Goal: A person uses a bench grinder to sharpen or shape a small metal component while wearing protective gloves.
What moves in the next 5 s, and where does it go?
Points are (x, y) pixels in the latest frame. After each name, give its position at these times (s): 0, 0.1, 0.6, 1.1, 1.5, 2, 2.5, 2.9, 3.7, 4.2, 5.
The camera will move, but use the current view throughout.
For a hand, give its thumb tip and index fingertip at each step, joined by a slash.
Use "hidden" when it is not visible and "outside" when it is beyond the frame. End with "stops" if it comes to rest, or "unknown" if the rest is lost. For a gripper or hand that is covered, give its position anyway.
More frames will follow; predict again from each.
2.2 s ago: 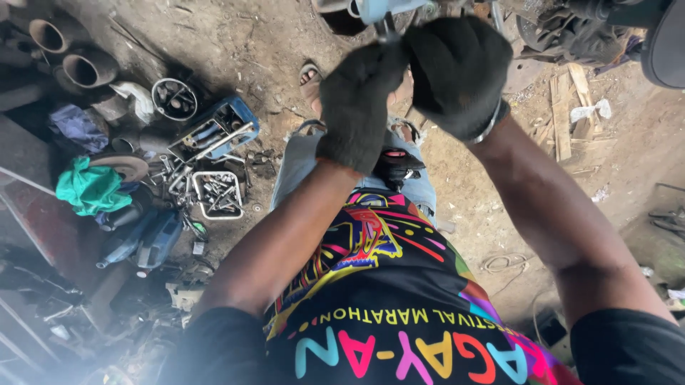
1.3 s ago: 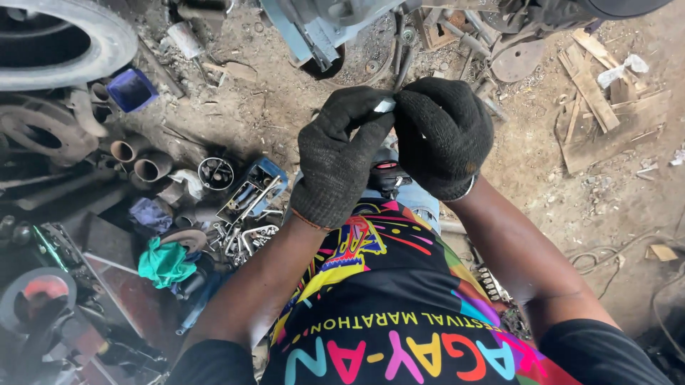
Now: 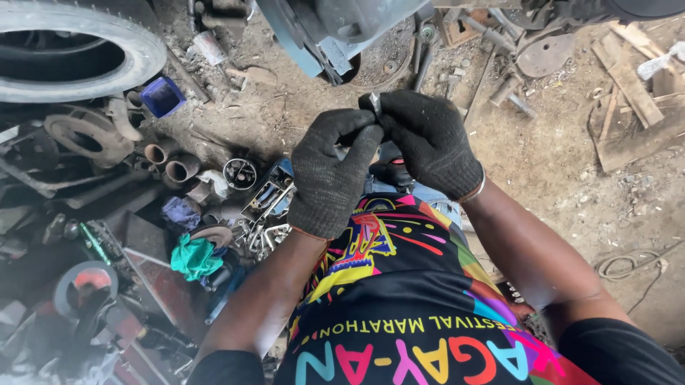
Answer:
small metal tool bit: (376, 106) (374, 95) (320, 92) (318, 91) (319, 91) (318, 79) stops
left hand: (374, 123)/(366, 112) (373, 120)/(365, 107) (324, 119)/(316, 96) (305, 114)/(309, 97) (305, 114)/(310, 96) (303, 104)/(309, 84) (297, 105)/(309, 85) (297, 105)/(307, 86) (297, 108)/(308, 89) (295, 110)/(306, 92) (297, 109)/(311, 94)
right hand: (382, 116)/(366, 96) (382, 110)/(364, 91) (323, 98)/(325, 87) (316, 101)/(314, 99) (314, 99)/(314, 99) (312, 87)/(309, 84) (310, 88)/(306, 84) (312, 90)/(308, 93) (311, 83)/(311, 99) (310, 79)/(307, 99) (312, 81)/(311, 103)

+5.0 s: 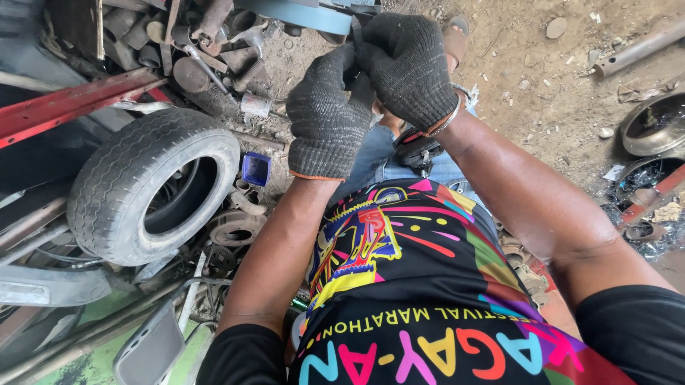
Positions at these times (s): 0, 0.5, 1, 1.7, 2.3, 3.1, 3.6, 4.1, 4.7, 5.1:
small metal tool bit: (356, 32) (356, 36) (356, 37) (355, 36) (355, 34) (354, 36) (352, 37) (354, 30) (403, 93) (383, 110)
left hand: (361, 80)/(363, 51) (360, 80)/(361, 55) (361, 75)/(365, 66) (355, 79)/(363, 59) (357, 76)/(361, 57) (360, 75)/(364, 65) (358, 80)/(359, 57) (360, 72)/(357, 47) (386, 121)/(388, 111) (379, 136)/(377, 112)
right hand: (354, 37)/(370, 61) (355, 41)/(372, 64) (354, 40)/(366, 63) (356, 44)/(367, 60) (356, 45)/(360, 57) (352, 44)/(360, 59) (361, 56)/(365, 64) (359, 45)/(357, 54) (389, 116)/(378, 101) (384, 123)/(369, 109)

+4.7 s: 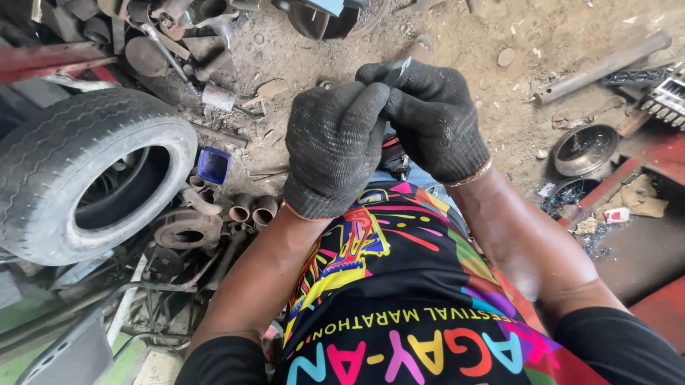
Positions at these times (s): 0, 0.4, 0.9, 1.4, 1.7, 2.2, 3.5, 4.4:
small metal tool bit: (397, 73) (373, 91) (342, 35) (337, 26) (338, 26) (339, 26) (335, 36) (342, 29)
left hand: (377, 100)/(382, 87) (366, 118)/(367, 92) (344, 50)/(344, 39) (338, 40)/(335, 24) (338, 31)/(341, 28) (339, 32)/(339, 26) (336, 47)/(337, 39) (340, 33)/(342, 30)
right hand: (381, 95)/(370, 80) (373, 104)/(359, 89) (354, 54)/(348, 35) (334, 39)/(337, 54) (332, 37)/(330, 48) (335, 38)/(331, 39) (334, 50)/(333, 45) (335, 41)/(335, 45)

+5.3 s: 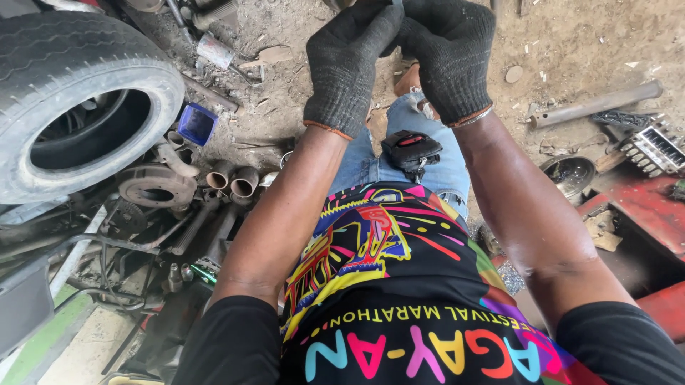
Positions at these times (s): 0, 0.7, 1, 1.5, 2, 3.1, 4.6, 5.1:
small metal tool bit: (398, 4) hidden hidden hidden hidden (406, 68) hidden hidden
left hand: (395, 10)/(396, 6) (395, 9)/(395, 5) (392, 8)/(392, 2) (394, 11)/(393, 2) (387, 10)/(391, 9) (397, 88)/(398, 67) unknown
right hand: (388, 18)/(387, 17) (389, 17)/(386, 18) (385, 18)/(383, 20) (388, 18)/(387, 18) (380, 20)/(381, 31) (412, 79)/(419, 70) outside outside

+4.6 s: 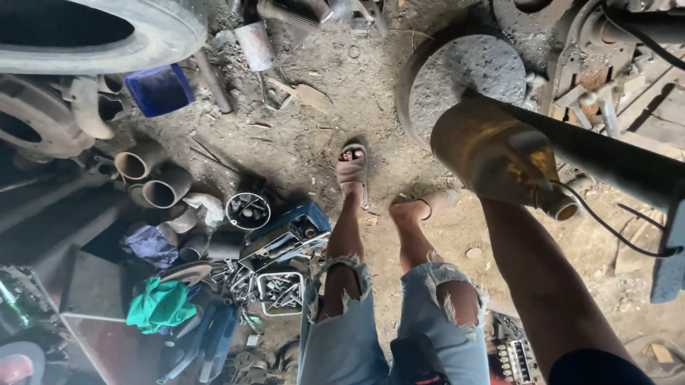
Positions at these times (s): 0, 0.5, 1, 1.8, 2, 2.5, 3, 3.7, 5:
right hand: (436, 124)/(434, 115) (437, 130)/(438, 129) (469, 155)/(468, 162) outside outside outside outside outside outside

